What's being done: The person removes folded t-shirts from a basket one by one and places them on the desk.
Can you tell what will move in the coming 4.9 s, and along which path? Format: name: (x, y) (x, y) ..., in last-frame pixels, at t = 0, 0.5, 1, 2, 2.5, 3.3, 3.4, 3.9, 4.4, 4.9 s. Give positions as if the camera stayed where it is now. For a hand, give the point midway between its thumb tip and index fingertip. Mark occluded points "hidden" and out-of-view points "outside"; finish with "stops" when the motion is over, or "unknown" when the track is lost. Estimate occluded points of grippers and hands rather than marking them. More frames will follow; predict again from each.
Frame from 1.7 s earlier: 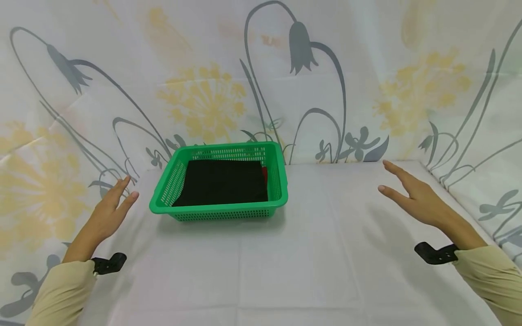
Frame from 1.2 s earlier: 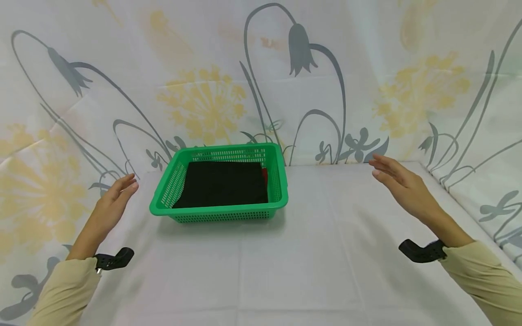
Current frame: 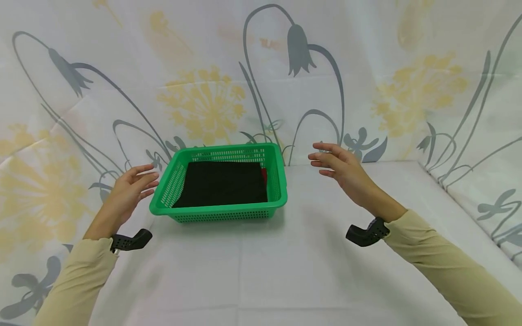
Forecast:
left hand: (161, 170) (169, 166) (179, 166) (192, 175) (193, 178) (195, 180) (195, 181) (195, 180) (196, 178) (200, 179)
right hand: (316, 150) (297, 151) (279, 153) (259, 165) (256, 167) (255, 171) (256, 172) (255, 174) stops

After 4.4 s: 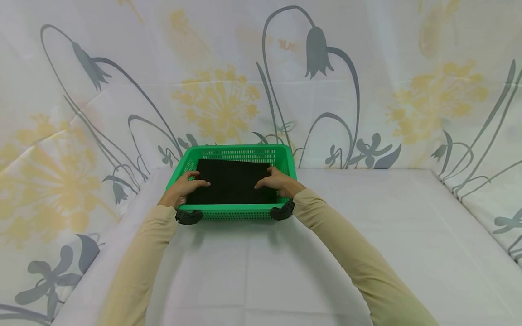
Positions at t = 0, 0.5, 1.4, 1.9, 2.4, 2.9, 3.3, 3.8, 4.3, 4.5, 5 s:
black folded t-shirt: (234, 183) (234, 183) (233, 181) (233, 179) (234, 176) (235, 173) (238, 169) (244, 166) (254, 165) (258, 165) (276, 166)
left hand: (207, 176) (211, 177) (211, 171) (210, 168) (211, 164) (211, 160) (211, 158) (215, 156) (223, 156) (228, 155) (242, 156)
right hand: (264, 176) (262, 175) (261, 173) (259, 168) (263, 162) (265, 156) (270, 153) (277, 150) (287, 147) (293, 147) (312, 149)

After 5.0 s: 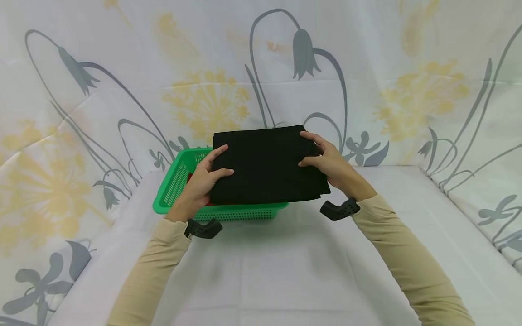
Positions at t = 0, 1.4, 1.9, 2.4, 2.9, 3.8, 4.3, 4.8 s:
black folded t-shirt: (266, 166) (322, 168) (337, 172) (348, 177) (357, 181) (362, 190) (363, 194) (363, 197)
left hand: (232, 157) (285, 158) (299, 164) (311, 169) (321, 172) (329, 180) (331, 184) (332, 189)
right hand: (302, 148) (360, 151) (373, 155) (383, 160) (390, 165) (392, 173) (392, 177) (392, 181)

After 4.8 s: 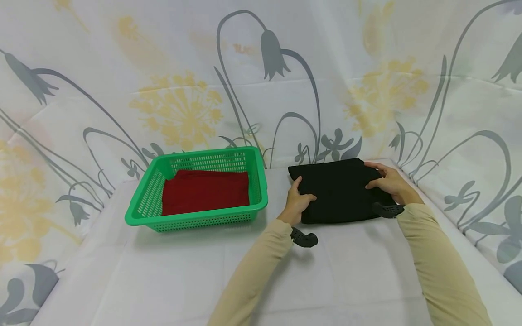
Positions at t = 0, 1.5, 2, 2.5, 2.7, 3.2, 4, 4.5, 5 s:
left hand: (310, 185) (302, 193) (301, 190) (304, 191) (306, 193) (311, 196) (298, 188) (280, 187) (258, 183)
right hand: (366, 174) (368, 182) (371, 176) (368, 174) (366, 173) (359, 174) (342, 172) (325, 170) (303, 167)

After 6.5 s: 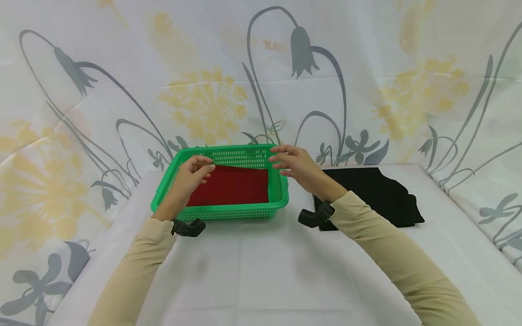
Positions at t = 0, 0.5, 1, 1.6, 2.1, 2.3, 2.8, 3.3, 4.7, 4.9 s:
left hand: (216, 164) (210, 159) (209, 153) (205, 159) (202, 165) (201, 166) (202, 169) (205, 173) (208, 176) (207, 177)
right hand: (274, 154) (263, 158) (258, 159) (252, 162) (252, 166) (251, 167) (251, 171) (252, 175) (250, 177) (249, 178)

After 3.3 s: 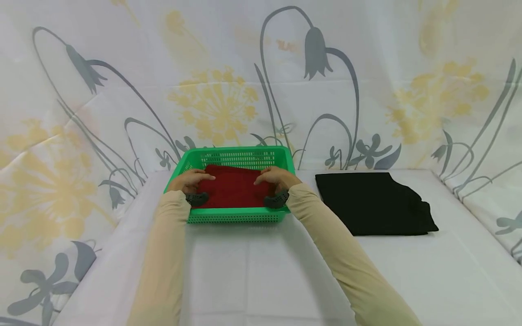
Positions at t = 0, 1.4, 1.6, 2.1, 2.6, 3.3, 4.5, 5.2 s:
red folded t-shirt: (234, 188) (235, 189) (235, 188) (234, 188) (234, 187) (235, 182) (243, 176) (249, 172)
left hand: (212, 174) (216, 178) (215, 178) (213, 177) (212, 173) (213, 166) (217, 155) (219, 149)
right hand: (260, 177) (258, 179) (257, 180) (257, 178) (256, 174) (260, 165) (272, 156) (281, 151)

